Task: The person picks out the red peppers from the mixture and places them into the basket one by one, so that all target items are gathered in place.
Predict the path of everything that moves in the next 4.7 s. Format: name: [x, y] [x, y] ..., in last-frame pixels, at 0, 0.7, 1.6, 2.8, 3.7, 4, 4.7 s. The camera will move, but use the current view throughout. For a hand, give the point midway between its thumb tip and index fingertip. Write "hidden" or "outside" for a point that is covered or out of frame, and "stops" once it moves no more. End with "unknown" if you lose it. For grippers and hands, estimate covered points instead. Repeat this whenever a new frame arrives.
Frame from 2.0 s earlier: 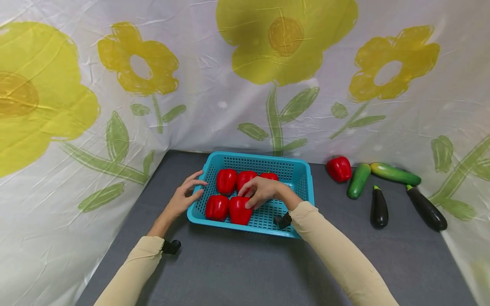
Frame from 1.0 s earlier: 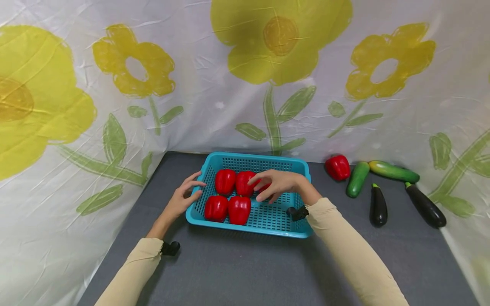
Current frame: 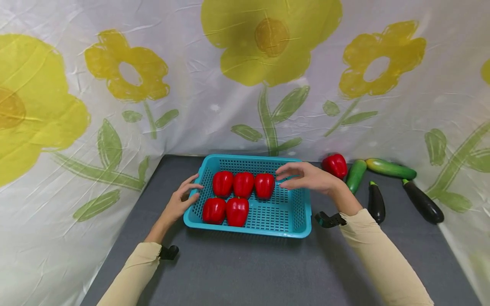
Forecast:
right hand: [275, 179] [309, 177] [338, 173] [326, 158] [321, 158] [322, 161] [326, 162]

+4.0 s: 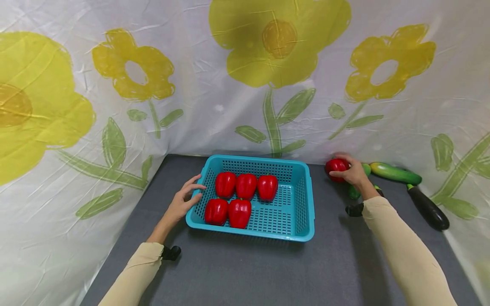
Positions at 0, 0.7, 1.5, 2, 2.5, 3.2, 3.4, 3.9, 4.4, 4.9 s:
red bell pepper: [337, 169] [335, 169] [340, 170] [340, 171] [342, 170] [329, 167] [325, 169] [311, 173] [300, 174] [285, 183]
right hand: [325, 164] [329, 164] [335, 166] [336, 166] [339, 163] [326, 161] [321, 162] [309, 167] [298, 168] [283, 177]

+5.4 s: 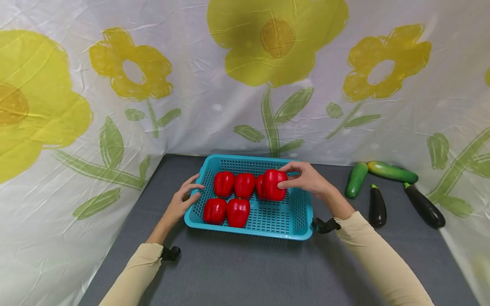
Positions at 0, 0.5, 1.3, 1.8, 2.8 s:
red bell pepper: [275, 185] [268, 189] [265, 199] [263, 203] [262, 212]
right hand: [272, 178] [267, 182] [263, 191] [261, 195] [259, 203]

